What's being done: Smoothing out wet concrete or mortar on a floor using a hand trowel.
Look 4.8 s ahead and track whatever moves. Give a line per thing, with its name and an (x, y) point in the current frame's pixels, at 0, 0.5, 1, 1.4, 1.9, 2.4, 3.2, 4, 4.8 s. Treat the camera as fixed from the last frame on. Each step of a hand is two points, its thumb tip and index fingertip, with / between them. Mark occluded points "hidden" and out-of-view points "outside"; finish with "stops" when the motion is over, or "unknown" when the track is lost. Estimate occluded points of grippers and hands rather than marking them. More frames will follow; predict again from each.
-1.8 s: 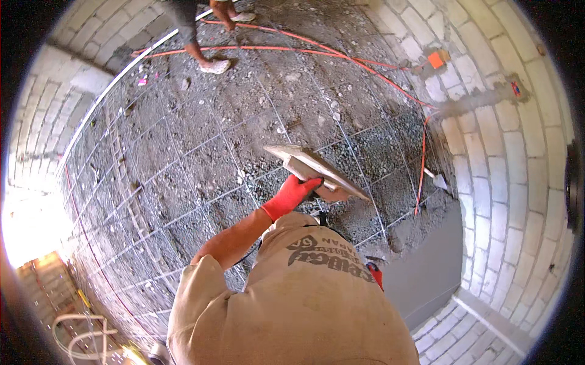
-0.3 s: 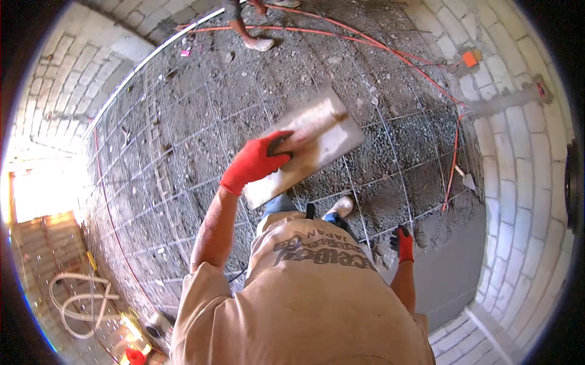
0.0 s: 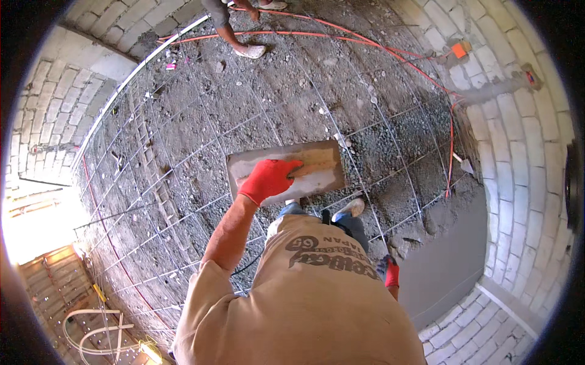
rectangular wooden-handled float trowel: (287, 170) (282, 165) (292, 167) (298, 167) (298, 165) (293, 165) (298, 165) stops
right hand: (389, 256)/(385, 256) (383, 248)/(379, 248) (383, 252)/(380, 253) (374, 257)/(372, 255) stops

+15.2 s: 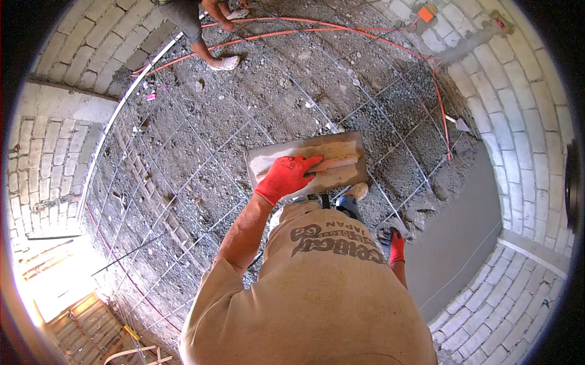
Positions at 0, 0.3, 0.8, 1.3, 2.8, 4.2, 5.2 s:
rectangular wooden-handled float trowel: (307, 163) (307, 164) (307, 163) (308, 163) (403, 170) (466, 181) (455, 184)
left hand: (312, 178)/(319, 158) (312, 178)/(319, 158) (311, 178)/(318, 159) (311, 178)/(317, 159) (394, 174)/(406, 164) (470, 182)/(467, 185) (455, 186)/(457, 188)
right hand: (393, 229)/(388, 227) (392, 229)/(387, 227) (391, 230)/(386, 228) (390, 231)/(385, 229) (384, 245)/(382, 244) (374, 248)/(372, 244) (381, 263)/(379, 260)

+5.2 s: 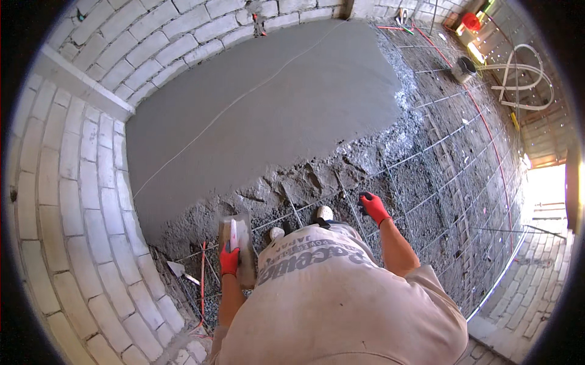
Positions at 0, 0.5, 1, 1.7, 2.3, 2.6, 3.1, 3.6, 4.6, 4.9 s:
rectangular wooden-handled float trowel: (235, 248) (225, 206) (240, 170) (213, 192) (214, 198) (212, 194) (220, 187) (225, 181) stops
left hand: (237, 247)/(230, 239) (225, 211)/(217, 204) (258, 199)/(225, 173) (239, 220)/(204, 202) (235, 220)/(201, 202) (239, 220)/(206, 200) (242, 217)/(210, 194) (254, 220)/(220, 188) (250, 216)/(219, 190) (248, 215)/(220, 187)
right hand: (360, 196)/(358, 195) (308, 191)/(298, 172) (302, 204)/(276, 168) (292, 302)/(245, 276) (278, 299)/(259, 276) (286, 283)/(282, 263) (298, 197)/(298, 193) (263, 214)/(249, 194) (272, 328)/(261, 304) (262, 315)/(264, 288)

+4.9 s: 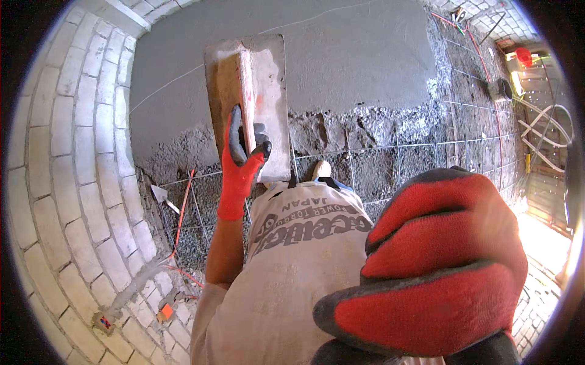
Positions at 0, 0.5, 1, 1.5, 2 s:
rectangular wooden-handled float trowel: (248, 108) (249, 89) (278, 93) (330, 129) (375, 156)
left hand: (264, 148)/(236, 110) (272, 142)/(245, 99) (313, 143)/(285, 106) (268, 158)/(255, 145) (236, 196)/(232, 197)
right hand: (308, 292)/(340, 259) (288, 147)/(277, 116) (291, 124)/(290, 114) (339, 126)/(340, 117) (380, 147)/(380, 139)

